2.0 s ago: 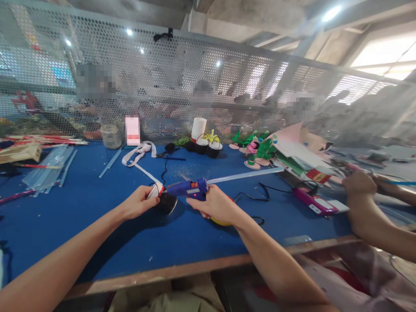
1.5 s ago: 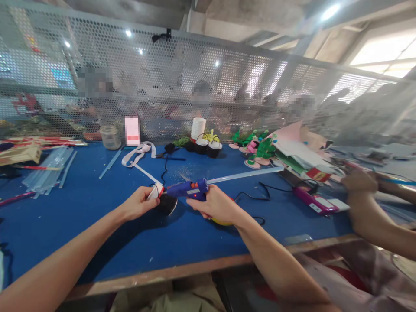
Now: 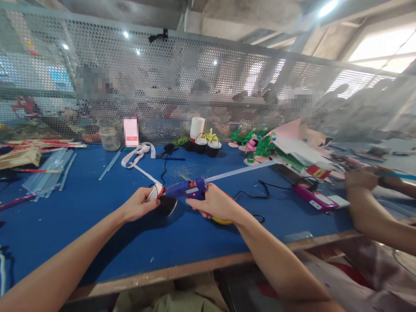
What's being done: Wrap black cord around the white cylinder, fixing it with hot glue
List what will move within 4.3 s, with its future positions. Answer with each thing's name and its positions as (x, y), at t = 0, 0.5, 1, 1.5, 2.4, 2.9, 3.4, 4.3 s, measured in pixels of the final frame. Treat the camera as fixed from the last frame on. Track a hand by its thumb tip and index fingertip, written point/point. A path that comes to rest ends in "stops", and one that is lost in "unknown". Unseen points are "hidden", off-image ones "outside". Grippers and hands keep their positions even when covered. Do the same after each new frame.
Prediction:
blue hot glue gun: (189, 189) (189, 182) (200, 165) (203, 175) stops
black cord: (164, 169) (164, 169) (164, 169) (162, 170) (165, 172) (170, 175) stops
left hand: (162, 202)/(159, 205) (160, 203)/(157, 206) (160, 204)/(157, 207) (161, 205)/(153, 207) (164, 204)/(159, 206) (167, 211)/(164, 209) (168, 213)/(166, 211) (162, 203)/(170, 204)
right hand: (188, 199)/(196, 207) (187, 192)/(192, 199) (199, 168)/(203, 176) (160, 172)/(166, 179) (163, 177)/(164, 180) (173, 179)/(175, 182) (173, 181)/(175, 185) (172, 185)/(174, 193)

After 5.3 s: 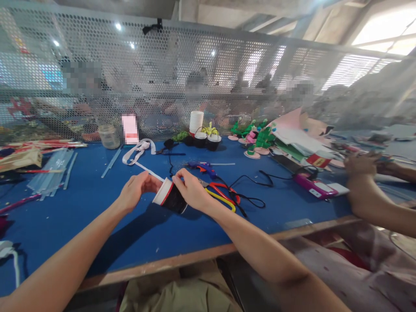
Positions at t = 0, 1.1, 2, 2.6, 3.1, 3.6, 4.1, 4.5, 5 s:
white cylinder wrapped in black cord: (171, 197) (173, 196) (173, 201) (170, 195) (163, 190) stops
blue hot glue gun: (202, 167) (202, 167) (202, 167) (197, 165) (192, 163) (187, 178) (185, 181) (183, 184) (186, 179)
left hand: (153, 171)/(164, 187) (168, 190)/(176, 189) (173, 189)/(172, 199) (168, 186)/(162, 199) (162, 181)/(157, 194) stops

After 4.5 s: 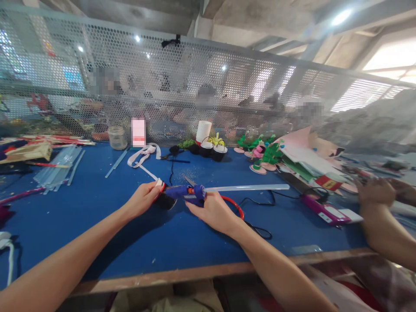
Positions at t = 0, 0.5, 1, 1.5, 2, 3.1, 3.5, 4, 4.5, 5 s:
blue hot glue gun: (188, 192) (192, 187) (194, 186) (195, 182) (195, 185) (189, 193) (187, 196) (194, 183) stops
right hand: (190, 200)/(192, 206) (190, 197)/(196, 205) (191, 197)/(197, 202) (192, 194)/(196, 201) (192, 196)/(197, 202) (191, 202)/(190, 205) (189, 203)/(188, 205) (191, 193)/(195, 201) stops

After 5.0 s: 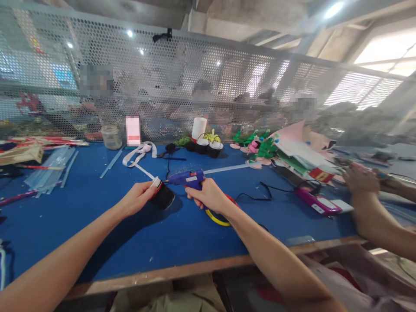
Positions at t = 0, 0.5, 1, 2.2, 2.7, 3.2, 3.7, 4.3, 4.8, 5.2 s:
white cylinder wrapped in black cord: (163, 194) (162, 195) (160, 195) (167, 201) (167, 203) (166, 203) (170, 203) stops
blue hot glue gun: (189, 179) (202, 164) (200, 170) (208, 173) stops
black cord: (168, 166) (168, 166) (168, 166) (176, 173) (177, 177) (177, 178) (177, 177) (175, 174) stops
left hand: (159, 185)/(161, 196) (158, 185)/(159, 196) (158, 186)/(155, 198) (163, 191)/(163, 202) (164, 187)/(168, 195) (165, 187)/(168, 197) (164, 191)/(167, 201) (162, 191)/(165, 204) (162, 192)/(163, 205) (164, 194)/(161, 207)
right hand: (187, 189)/(191, 197) (196, 171)/(201, 175) (200, 166)/(203, 172) (173, 170)/(173, 176) (179, 166)/(180, 174) (181, 165)/(181, 173) (179, 168)/(179, 176) (175, 172)/(176, 181) (173, 174)/(175, 182) (168, 180)/(174, 188)

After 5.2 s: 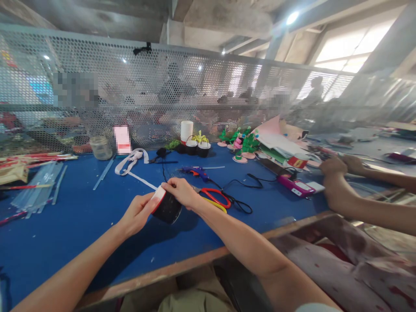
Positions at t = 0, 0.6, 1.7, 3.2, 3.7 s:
white cylinder wrapped in black cord: (166, 205) (165, 205) (159, 195) (159, 201) (158, 202)
blue hot glue gun: (196, 172) (196, 172) (196, 172) (191, 171) (189, 156)
black cord: (165, 176) (164, 175) (155, 174) stops
left hand: (159, 198)/(158, 211) (158, 198)/(160, 208) (159, 198)/(161, 191) (157, 192)/(150, 205) (155, 191)/(149, 204)
right hand: (162, 184)/(168, 192) (160, 183)/(166, 192) (162, 185)/(156, 184) (192, 171)/(193, 168) (185, 162)/(187, 168)

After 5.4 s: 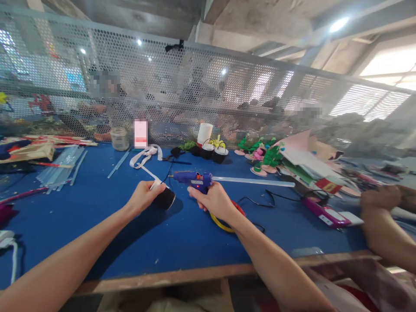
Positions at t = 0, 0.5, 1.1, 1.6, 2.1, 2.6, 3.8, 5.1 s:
blue hot glue gun: (196, 179) (192, 185) (183, 195) (183, 195) (183, 197) (187, 190) (191, 182) (186, 193)
right hand: (189, 188)/(192, 196) (187, 195)/(190, 202) (182, 202)/(181, 200) (183, 202)/(183, 202) (183, 203)/(185, 206) (185, 199)/(183, 197) (189, 194)/(196, 203) (185, 202)/(186, 205)

